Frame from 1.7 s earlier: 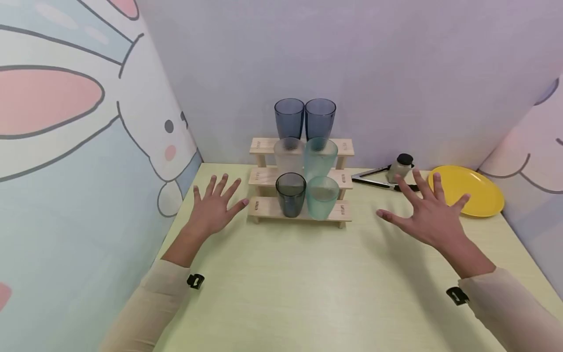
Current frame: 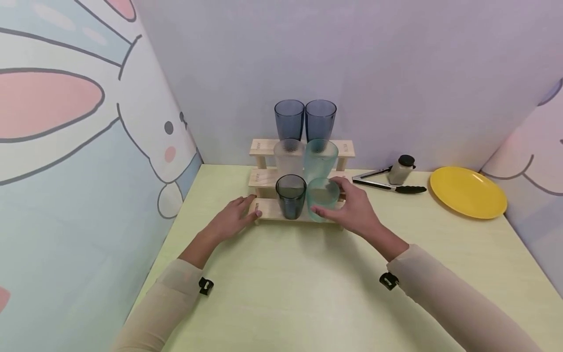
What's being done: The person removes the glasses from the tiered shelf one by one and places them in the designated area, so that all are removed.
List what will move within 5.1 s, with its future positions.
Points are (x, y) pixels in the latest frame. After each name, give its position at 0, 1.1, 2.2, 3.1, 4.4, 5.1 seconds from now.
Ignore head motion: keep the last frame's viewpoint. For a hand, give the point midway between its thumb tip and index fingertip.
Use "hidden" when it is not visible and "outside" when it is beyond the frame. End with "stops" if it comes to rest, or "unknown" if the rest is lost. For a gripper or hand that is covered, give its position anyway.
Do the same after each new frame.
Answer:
short mint green cup: (323, 198) (335, 200) (388, 199) stops
right hand: (323, 196) (334, 194) (391, 191) (389, 192) (359, 183) (309, 196)

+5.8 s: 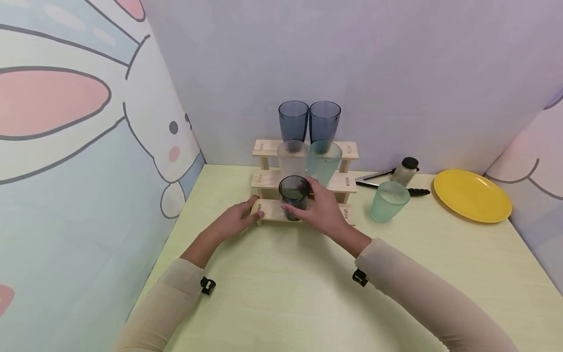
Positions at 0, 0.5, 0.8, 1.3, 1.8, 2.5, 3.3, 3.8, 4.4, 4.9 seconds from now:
dark smoky glass: (294, 198) (294, 197) (294, 197) (308, 198) (333, 202) (373, 212) (416, 221) (432, 215) (427, 206) (423, 203)
right hand: (291, 193) (290, 190) (290, 190) (303, 194) (329, 196) (370, 204) (417, 216) (435, 209) (432, 199) (428, 197)

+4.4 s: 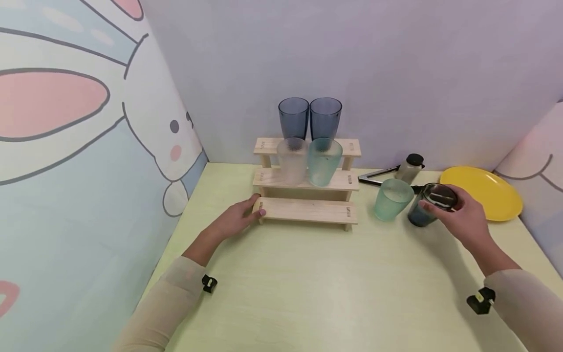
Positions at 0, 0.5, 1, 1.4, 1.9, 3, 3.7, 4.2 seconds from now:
dark smoky glass: (431, 204) (427, 201) (426, 201) (425, 200) (425, 200) (424, 201) (419, 202) (419, 202)
right hand: (437, 197) (433, 195) (433, 195) (432, 195) (430, 194) (430, 183) (401, 165) (348, 156)

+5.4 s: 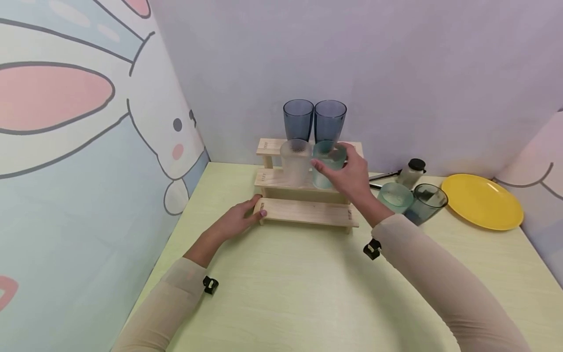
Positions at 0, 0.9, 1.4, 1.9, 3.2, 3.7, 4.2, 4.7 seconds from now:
tall pale teal cup: (328, 164) (348, 164) (373, 161) (400, 161) (477, 174) (469, 194) (461, 206) (458, 209)
right hand: (326, 151) (344, 151) (370, 148) (399, 147) (477, 164) (466, 188) (462, 202) (460, 206)

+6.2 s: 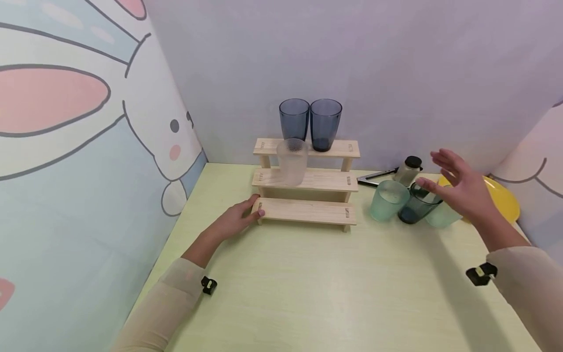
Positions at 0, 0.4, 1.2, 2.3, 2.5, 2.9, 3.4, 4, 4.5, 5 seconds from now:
frosted clear cup: (293, 161) (293, 161) (293, 161) (292, 159) (292, 159) (296, 162) (306, 164) (326, 171) (350, 181) (365, 194)
right hand: (435, 166) (375, 156) (308, 160) (287, 151) (287, 151) (290, 153) (297, 155) (318, 163) (342, 174) (360, 190)

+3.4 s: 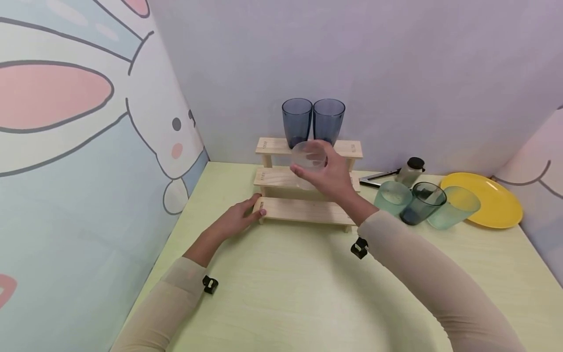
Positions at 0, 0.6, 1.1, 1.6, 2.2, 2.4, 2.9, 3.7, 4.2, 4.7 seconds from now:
frosted clear cup: (308, 164) (328, 172) (352, 181) (368, 194) (383, 213) (387, 221) (396, 230) stops
right hand: (299, 155) (320, 163) (345, 174) (362, 190) (377, 211) (382, 217) (392, 227) (396, 222) (396, 222) (406, 211)

